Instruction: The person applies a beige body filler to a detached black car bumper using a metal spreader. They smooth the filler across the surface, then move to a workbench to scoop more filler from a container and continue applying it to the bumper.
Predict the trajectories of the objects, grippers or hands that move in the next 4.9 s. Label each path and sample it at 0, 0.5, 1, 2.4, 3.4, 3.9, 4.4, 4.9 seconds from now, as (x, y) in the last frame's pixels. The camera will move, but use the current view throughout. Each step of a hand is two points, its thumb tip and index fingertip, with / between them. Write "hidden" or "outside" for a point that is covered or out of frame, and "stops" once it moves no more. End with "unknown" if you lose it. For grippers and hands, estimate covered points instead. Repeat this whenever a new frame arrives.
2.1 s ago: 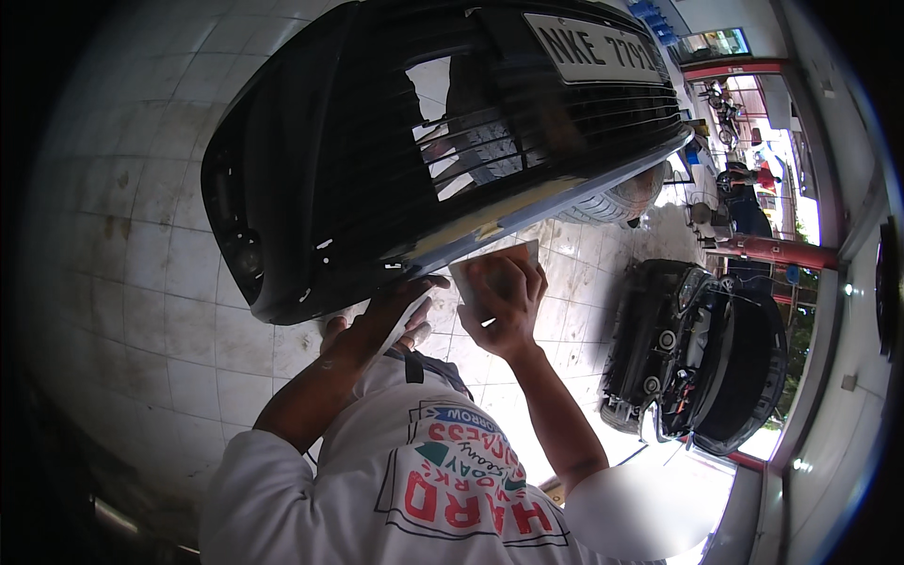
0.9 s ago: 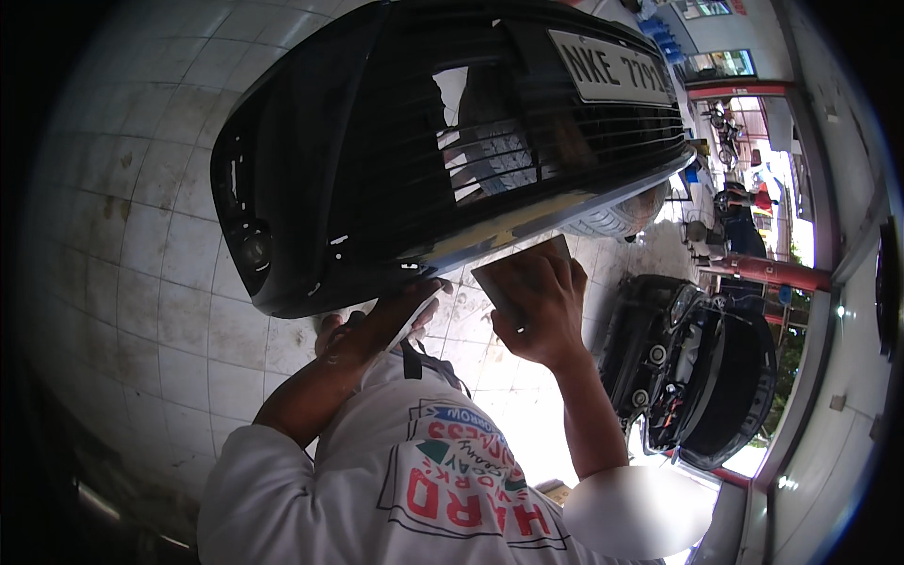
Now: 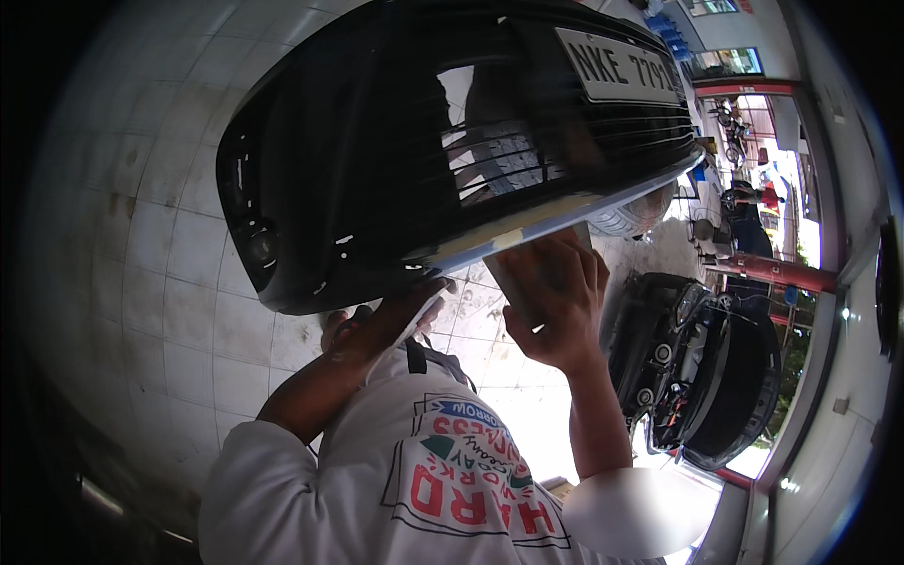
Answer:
metal filler spreader: (538, 268) (537, 264) (526, 290) (526, 372) (501, 307) (479, 266) (499, 269) (501, 279)
metal filler mixing plate: (417, 319) (418, 320) (419, 317) (459, 310) (431, 349) (355, 326) (364, 323) (366, 320)
left hand: (442, 279)/(449, 291) (441, 281)/(447, 297) (439, 282)/(446, 298) (434, 287)/(427, 263) (423, 310)/(419, 304) (366, 270)/(389, 289) (381, 277)/(392, 300) (379, 274)/(392, 292)
right hand: (519, 310)/(512, 261) (517, 298)/(507, 245) (506, 325)/(505, 282) (503, 385)/(547, 368) (491, 329)/(502, 286) (450, 290)/(494, 242) (484, 291)/(512, 248) (494, 301)/(511, 259)

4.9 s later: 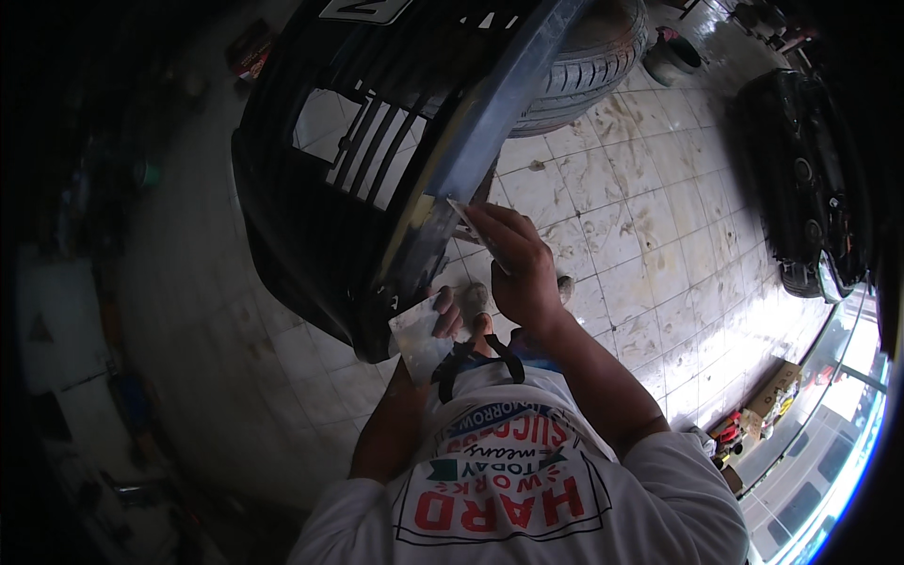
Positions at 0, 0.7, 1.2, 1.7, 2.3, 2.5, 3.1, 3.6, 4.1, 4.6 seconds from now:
metal filler spreader: (480, 237) (455, 241) (469, 250) (476, 256) (499, 237) (470, 297) (573, 321) (678, 237) (613, 226) (538, 72)
metal filler mixing plate: (424, 336) (419, 332) (423, 335) (429, 332) (439, 330) (439, 328) (498, 281) (602, 225) (432, 128) (477, 7)
left hand: (416, 291)/(429, 301) (419, 286)/(435, 307) (420, 291)/(438, 304) (420, 292)/(434, 291) (433, 281)/(444, 306) (421, 286)/(441, 297) (473, 273)/(475, 257) (600, 211)/(589, 204) (384, 106)/(399, 93) outside
right hand: (498, 260)/(466, 215) (465, 279)/(448, 220) (481, 270)/(460, 228) (487, 265)/(462, 245) (501, 226)/(494, 194) (479, 288)/(470, 261) (573, 331)/(573, 316) (655, 270)/(654, 234) (631, 218)/(604, 187) (551, 108)/(541, 53)

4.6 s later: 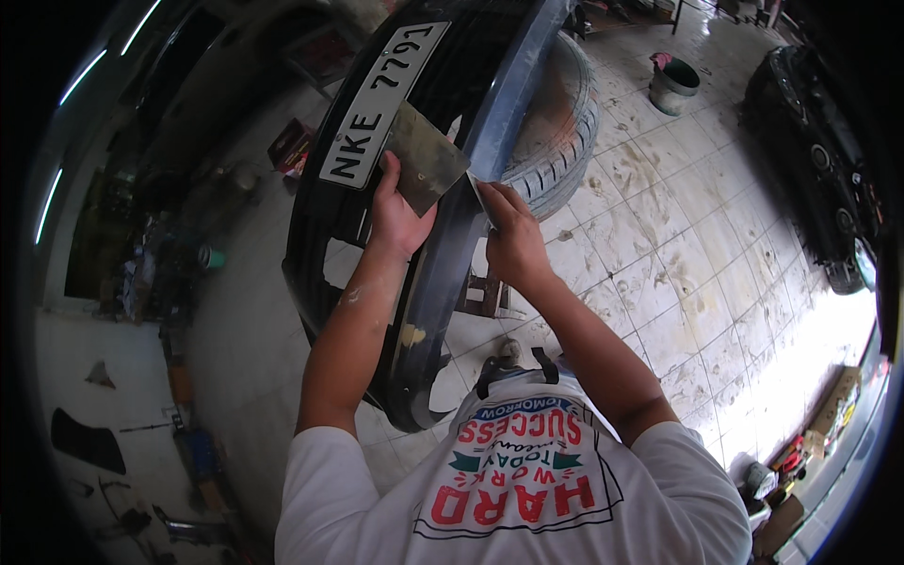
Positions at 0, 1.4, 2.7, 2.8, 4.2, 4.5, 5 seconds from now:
metal filler spreader: (483, 202) (493, 195) (489, 219) (482, 226) (462, 303) (549, 320) (687, 275)
metal filler mixing plate: (422, 158) hidden (435, 167) (437, 167) (438, 161) (472, 235) (586, 246)
right hand: (502, 229)/(481, 184) (510, 223)/(485, 179) (498, 237)/(476, 195) (491, 248)/(471, 205) (483, 327)/(455, 291) (533, 349)/(535, 317) (690, 290)/(696, 241)

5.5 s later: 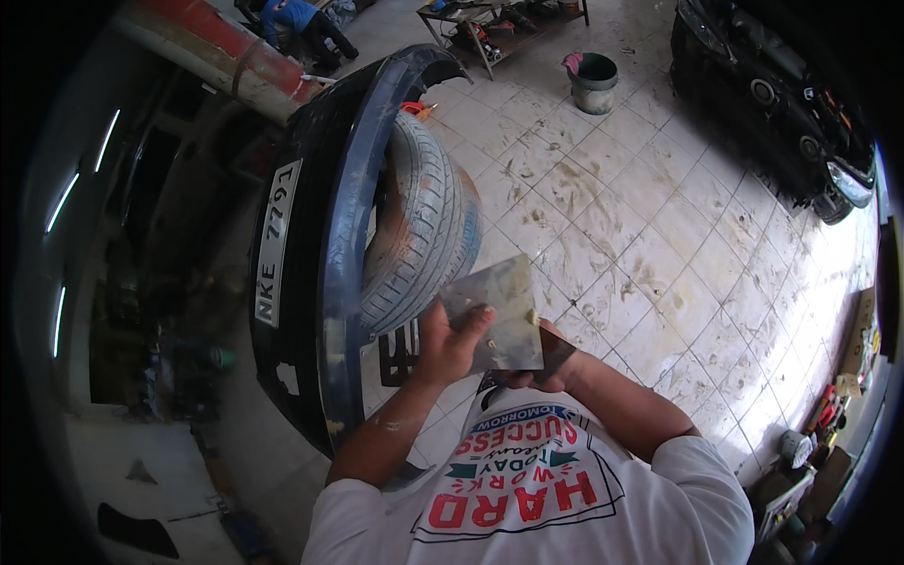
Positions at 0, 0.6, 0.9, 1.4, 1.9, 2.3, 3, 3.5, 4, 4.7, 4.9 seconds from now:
metal filler spreader: (548, 353) (509, 146) (446, 126) (430, 108) (393, 133) (396, 106) (388, 119) (403, 112) (415, 107) (403, 115) (392, 113)
metal filler mixing plate: (492, 316) (410, 161) (390, 109) (336, 131) stops
left hand: (486, 313)/(480, 286) (407, 154)/(407, 149) (390, 112)/(388, 107) (312, 125)/(325, 126) (319, 127)/(335, 125) stops
right hand: (514, 314)/(490, 327) (514, 151)/(521, 138) (455, 154)/(428, 140) (440, 117)/(420, 101) (403, 147)/(376, 125) (413, 116)/(389, 98) (400, 138)/(376, 114) (417, 129)/(392, 108) (429, 125)/(400, 107) (418, 129)/(390, 112) (407, 128)/(381, 110)

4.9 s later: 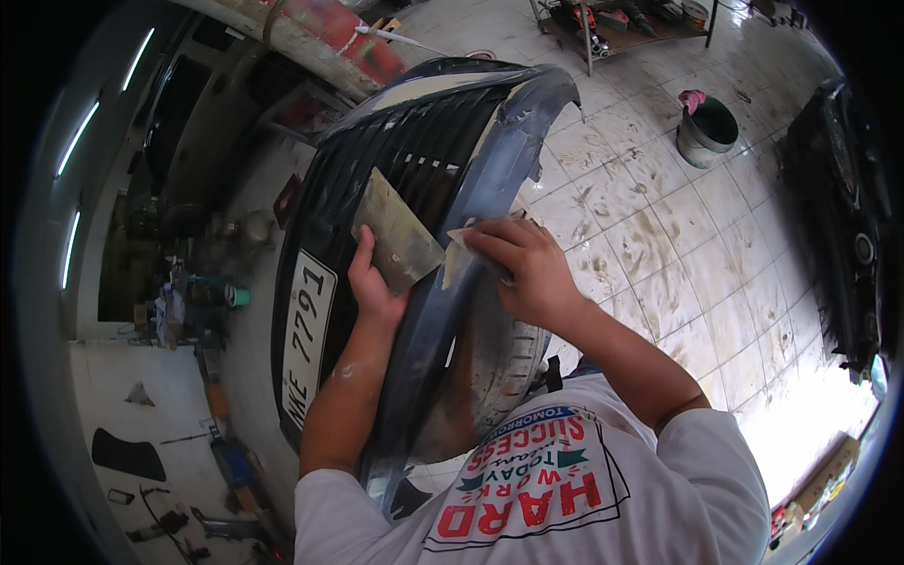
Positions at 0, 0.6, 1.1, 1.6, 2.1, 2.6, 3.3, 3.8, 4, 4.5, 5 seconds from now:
metal filler spreader: (486, 247) (496, 270) (491, 320) (473, 302) (480, 290) (494, 240) (489, 273) (484, 321) (556, 211) (457, 362) (528, 427)
metal filler mixing plate: (397, 232) (401, 230) (400, 232) (402, 229) (400, 229) (399, 230) (364, 254) (337, 302) (319, 334) (320, 374) (458, 457)
left hand: (360, 226)/(384, 208) (363, 224)/(388, 206) (363, 227)/(386, 211) (362, 224)/(389, 206) (361, 225)/(385, 208) (361, 225)/(385, 207) (330, 256)/(352, 237) (303, 306)/(322, 282) (290, 335)/(305, 311) (288, 382)/(302, 358) (454, 469)/(455, 447)
right hand: (504, 281)/(469, 241) (512, 310)/(475, 273) (509, 360)/(464, 334) (486, 331)/(451, 300) (490, 327)/(459, 294) (507, 265)/(480, 232) (511, 293)/(468, 264) (509, 322)/(479, 306) (548, 190)/(553, 174) (462, 351)/(468, 327) (531, 453)/(518, 463)

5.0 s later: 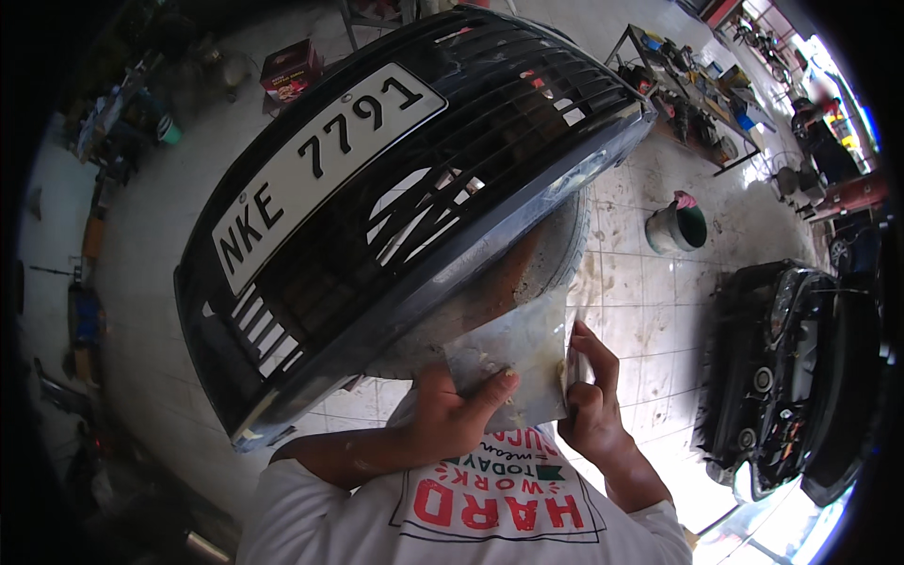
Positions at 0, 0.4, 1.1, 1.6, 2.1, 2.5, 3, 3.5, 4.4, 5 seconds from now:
metal filler spreader: (576, 353) (590, 363) (576, 353) (626, 304) (566, 172) (519, 243) (531, 212) (555, 164) (541, 237) (539, 191)
metal filler mixing plate: (511, 364) (550, 373) (328, 388) (351, 397) (393, 421) (402, 415) (408, 402) (406, 415) (397, 410) (400, 405)
left hand: (503, 379)/(506, 352) (535, 403)/(549, 370) (324, 401)/(325, 369) (338, 414)/(324, 382) (384, 441)/(366, 405) (395, 434)/(377, 398) (404, 417)/(384, 385) (399, 432)/(382, 395) (393, 427)/(372, 390) (396, 423)/(376, 387)
right hand: (553, 388)/(567, 387) (571, 405)/(553, 394) (605, 349)/(568, 318) (647, 314)/(636, 269) (573, 199)/(569, 152) (538, 267)/(522, 225) (544, 234)/(527, 200) (565, 195)/(561, 152) (560, 258)/(530, 226) (552, 223)/(531, 182)

